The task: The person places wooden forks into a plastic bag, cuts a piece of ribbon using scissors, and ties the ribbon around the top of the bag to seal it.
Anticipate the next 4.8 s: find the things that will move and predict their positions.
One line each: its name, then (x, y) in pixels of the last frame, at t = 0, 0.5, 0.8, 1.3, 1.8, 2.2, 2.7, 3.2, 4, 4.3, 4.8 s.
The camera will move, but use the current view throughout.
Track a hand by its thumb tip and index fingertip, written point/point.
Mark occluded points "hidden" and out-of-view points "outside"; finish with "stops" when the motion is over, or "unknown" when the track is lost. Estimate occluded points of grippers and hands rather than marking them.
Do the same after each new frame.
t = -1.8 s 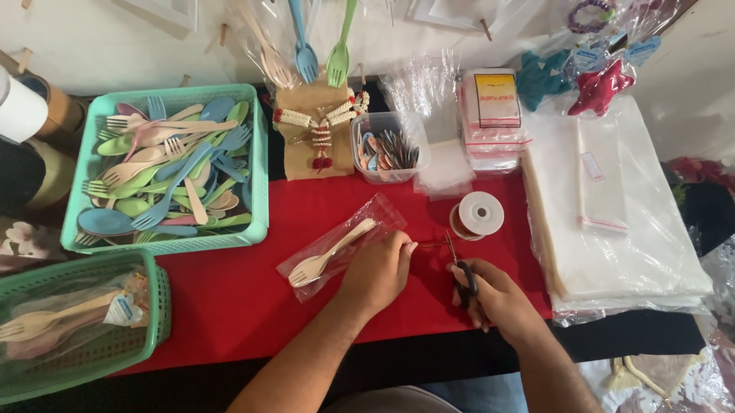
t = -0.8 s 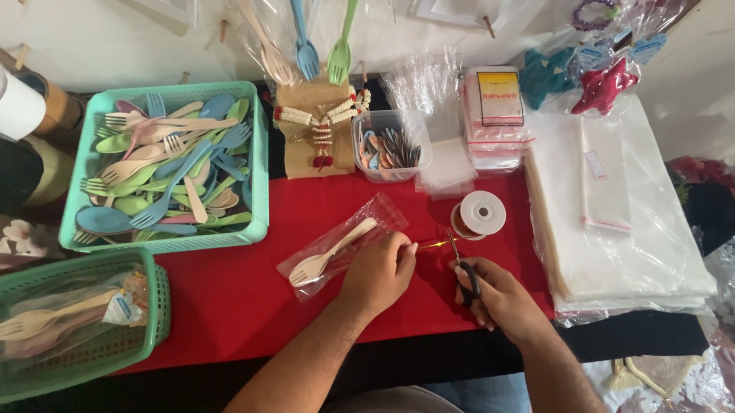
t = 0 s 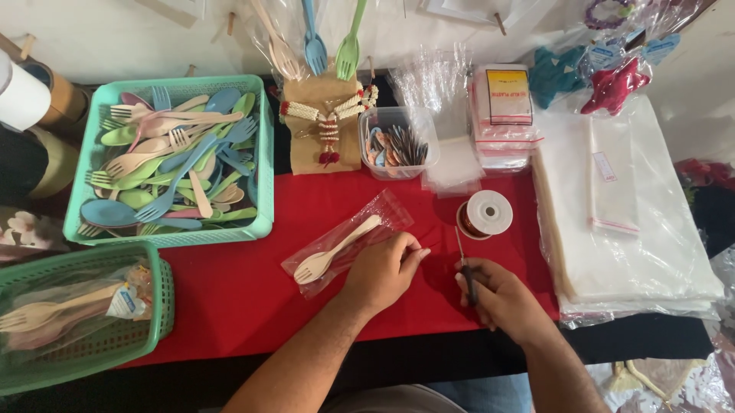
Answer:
clear bag with beige fork and spoon: (346, 243) (346, 243) (346, 243) (346, 243) (346, 243) (355, 247) (358, 255) (358, 262) stops
black-handled scissors: (465, 268) (521, 242) (508, 235) (512, 239) stops
piece of gold ribbon tie: (426, 241) (423, 239) (428, 241) (408, 238) (388, 235) (396, 201) (411, 197) (404, 196) stops
left hand: (425, 253)/(414, 250) (426, 255)/(414, 252) (429, 255)/(417, 252) (411, 268)/(398, 265) (372, 257)/(368, 251) (353, 247)/(343, 232) (359, 254)/(339, 240) (374, 207)/(352, 208) (400, 160)/(380, 144) (402, 157)/(379, 150) (393, 141)/(380, 145)
right hand: (464, 277)/(459, 270) (512, 262)/(538, 229) (505, 251)/(512, 235) (474, 237)/(478, 213) (388, 249)/(383, 247) (392, 205)/(388, 215) (404, 207)/(402, 211) (397, 209)/(392, 214) stops

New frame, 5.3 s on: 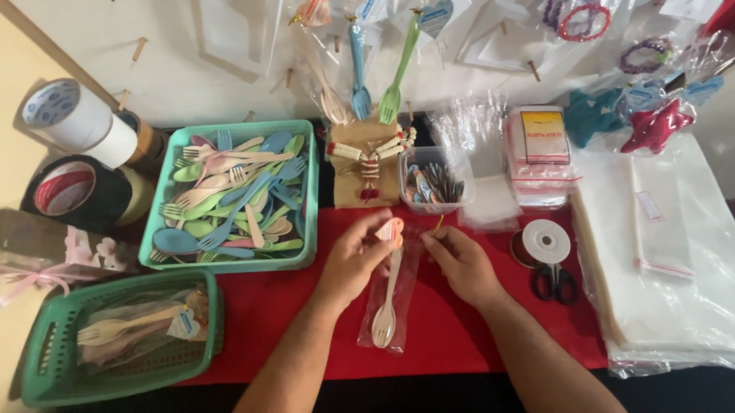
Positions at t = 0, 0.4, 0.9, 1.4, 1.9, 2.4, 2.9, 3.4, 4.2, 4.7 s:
piece of gold ribbon tie: (435, 228) (411, 255) (407, 256) (404, 251) (401, 248) (401, 245) (402, 245) (405, 255) (415, 248) (418, 247)
orange heart-shaped tag: (390, 229) (384, 239) (391, 247) (393, 254) (393, 256) (392, 254) (393, 256) (397, 261) (408, 265) (408, 266)
left hand: (391, 243)/(391, 222) (384, 247)/(389, 241) (394, 255)/(391, 247) (397, 259)/(393, 251) (396, 266)/(396, 250) (395, 262)/(396, 245) (397, 267)/(399, 246) (399, 272)/(405, 245) (406, 276)/(412, 252) (407, 275)/(413, 251)
right hand: (429, 243)/(426, 246) (415, 260)/(416, 257) (413, 268)/(415, 264) (413, 266)/(415, 261) (410, 264)/(416, 255) (411, 272)/(413, 257) (406, 271)/(411, 257) (409, 268)/(414, 257) (419, 257)/(426, 252) (420, 257)/(427, 251)

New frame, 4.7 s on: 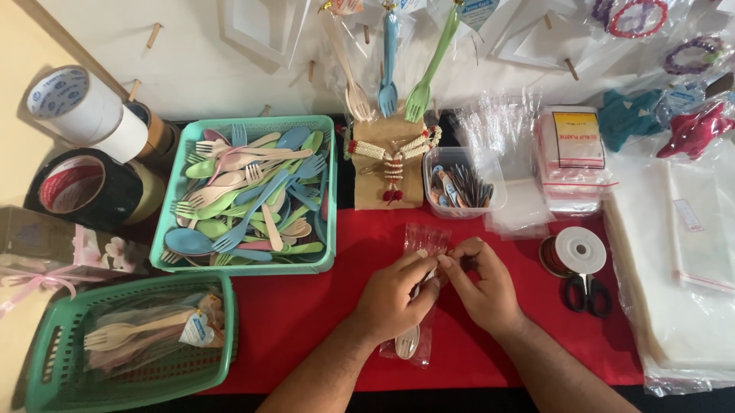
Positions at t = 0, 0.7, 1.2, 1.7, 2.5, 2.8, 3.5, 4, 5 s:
clear bag with beige fork and spoon: (419, 302) (418, 296) (415, 289) (418, 291) (421, 295) (423, 297) (426, 299) (433, 301) (434, 301)
orange heart-shaped tag: (434, 273) (453, 269) (456, 270) (457, 264) (453, 263) (448, 269) stops
left hand: (434, 284)/(440, 257) (426, 265)/(400, 262) (420, 259)/(407, 259) (415, 254)/(415, 246) (421, 258)/(428, 255) (426, 261)/(430, 258) (429, 268)/(427, 264) (430, 264)/(435, 260) (420, 264)/(421, 250)
right hand: (446, 263)/(453, 257) (459, 255)/(466, 250) (458, 250)/(453, 244) (460, 247)/(448, 241) (455, 253)/(451, 242) (450, 254)/(452, 256) (451, 257)/(445, 260) (452, 256)/(449, 255) (448, 258)/(440, 259)

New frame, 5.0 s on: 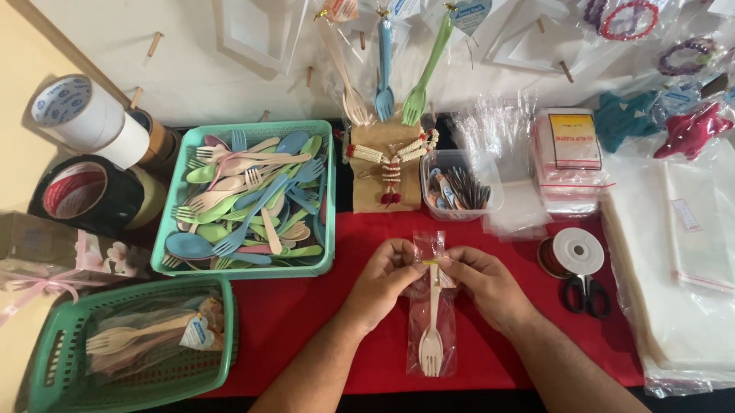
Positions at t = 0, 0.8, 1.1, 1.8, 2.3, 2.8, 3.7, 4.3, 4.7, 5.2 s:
clear bag with beige fork and spoon: (433, 304) (430, 307) (430, 308) (428, 308) (419, 316) (420, 304) (422, 308) (426, 312) (421, 311) (417, 311)
left hand: (418, 268)/(420, 254) (419, 263)/(423, 258) (420, 264)/(425, 263) (419, 262)/(427, 263) (419, 263)/(426, 258) (425, 275)/(423, 252) (426, 280)/(425, 255) (427, 282)/(432, 263) (417, 263)/(424, 254) (412, 260)/(417, 252)
right hand: (447, 261)/(438, 262) (442, 265)/(435, 269) (441, 267)/(435, 269) (442, 268)/(434, 269) (441, 273)/(441, 278) (449, 266)/(452, 273) (448, 268)/(447, 273) (445, 268)/(443, 271) (440, 269)/(438, 272) (438, 269)/(435, 272)

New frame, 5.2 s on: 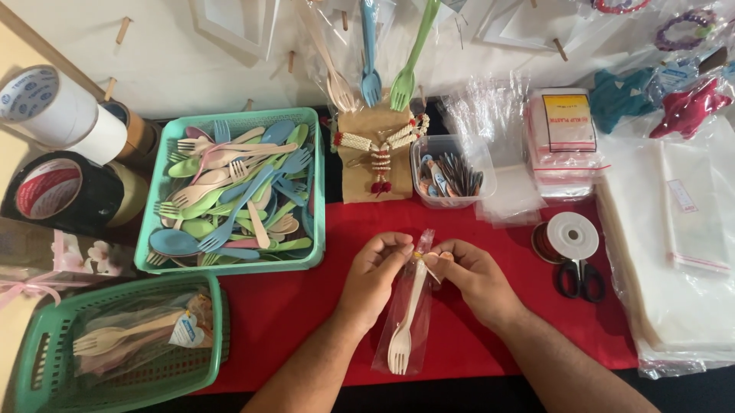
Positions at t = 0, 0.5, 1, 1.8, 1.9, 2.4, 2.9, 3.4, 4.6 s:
piece of gold ribbon tie: (417, 254) (420, 254) (430, 252) (420, 251) (420, 251) (422, 243) (434, 251) stops
orange heart-shaped tag: (432, 268) (432, 268) (438, 270) (429, 264) (432, 266) (423, 255) (423, 258) (428, 256) (428, 253)
left hand: (406, 251)/(411, 242) (411, 252)/(417, 250) (422, 261)/(425, 240) (406, 250)/(422, 244) (407, 252)/(424, 246) (404, 249)/(416, 242) (410, 255)/(421, 248) (416, 251)/(425, 249) (416, 256)/(428, 253)
right hand: (433, 259)/(430, 263) (432, 262)/(431, 266) (439, 257)/(435, 260) (449, 271)/(432, 270) (453, 270)/(435, 269) (436, 259)/(420, 241) (435, 258)/(422, 251) (437, 254)/(431, 255) (439, 250)/(430, 257)

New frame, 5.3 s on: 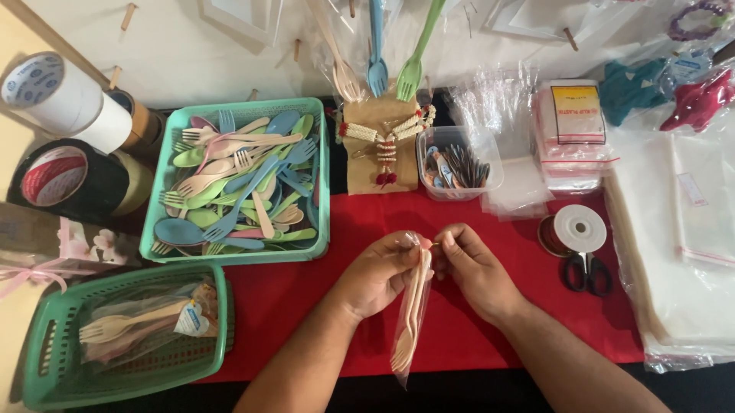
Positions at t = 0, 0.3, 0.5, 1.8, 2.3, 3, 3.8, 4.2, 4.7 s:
clear bag with beige fork and spoon: (413, 307) (413, 309) (414, 308) (408, 289) stops
orange heart-shaped tag: (426, 247) (428, 263) (429, 272) (455, 240) (447, 248) (450, 247) (450, 249) (452, 248) (460, 237)
left hand: (412, 249)/(425, 245) (414, 256)/(425, 250) (417, 257)/(424, 253) (419, 251)/(415, 234) (424, 250)/(415, 243) (429, 259)/(433, 251) (430, 257)/(425, 252) (431, 255)/(425, 251) (424, 255)/(383, 239)
right hand: (449, 238)/(439, 242) (453, 253)/(454, 239) (446, 273)/(448, 256) (451, 242)/(440, 244) (439, 256)/(433, 240) (437, 258)/(448, 232) (439, 257)/(441, 242) (439, 254)/(444, 238) (448, 236)/(444, 232)

